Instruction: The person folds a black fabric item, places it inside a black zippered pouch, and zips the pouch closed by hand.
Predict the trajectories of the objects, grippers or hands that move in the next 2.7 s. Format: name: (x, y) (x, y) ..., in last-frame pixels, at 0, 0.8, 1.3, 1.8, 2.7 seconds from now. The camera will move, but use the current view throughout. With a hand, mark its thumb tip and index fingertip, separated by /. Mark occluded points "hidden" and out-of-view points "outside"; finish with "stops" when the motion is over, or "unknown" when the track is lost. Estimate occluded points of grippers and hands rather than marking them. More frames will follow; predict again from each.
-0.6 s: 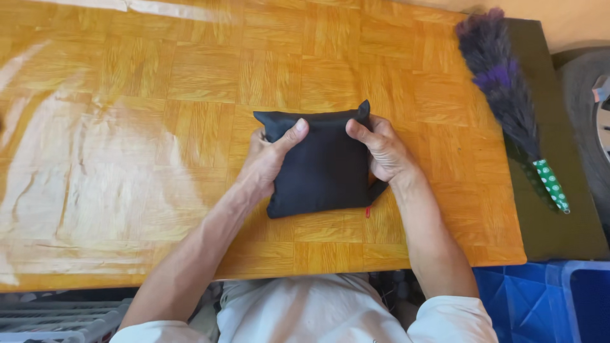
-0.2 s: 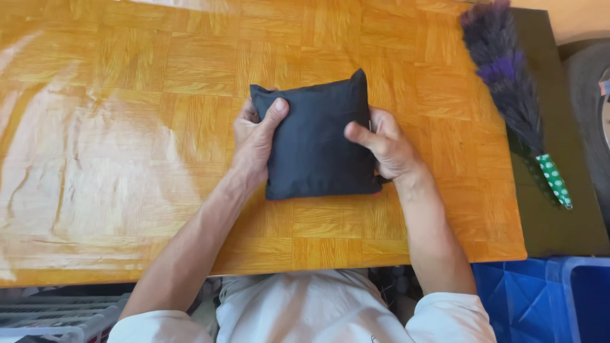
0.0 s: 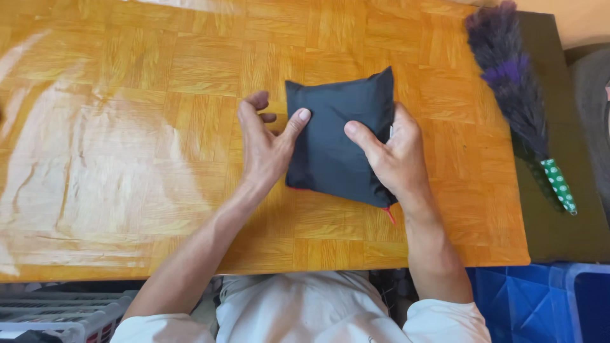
black zippered pouch with red zipper and VISION label: (339, 139) (319, 149) (316, 150) (304, 130) (152, 188)
left hand: (305, 112)/(269, 99) (314, 122)/(308, 120) (310, 112)/(294, 116) (244, 96)/(276, 105) (144, 217)/(139, 214)
right hand: (345, 127)/(361, 116) (338, 114)/(332, 117) (331, 113)/(339, 111) (330, 130)/(331, 106) (194, 194)/(216, 135)

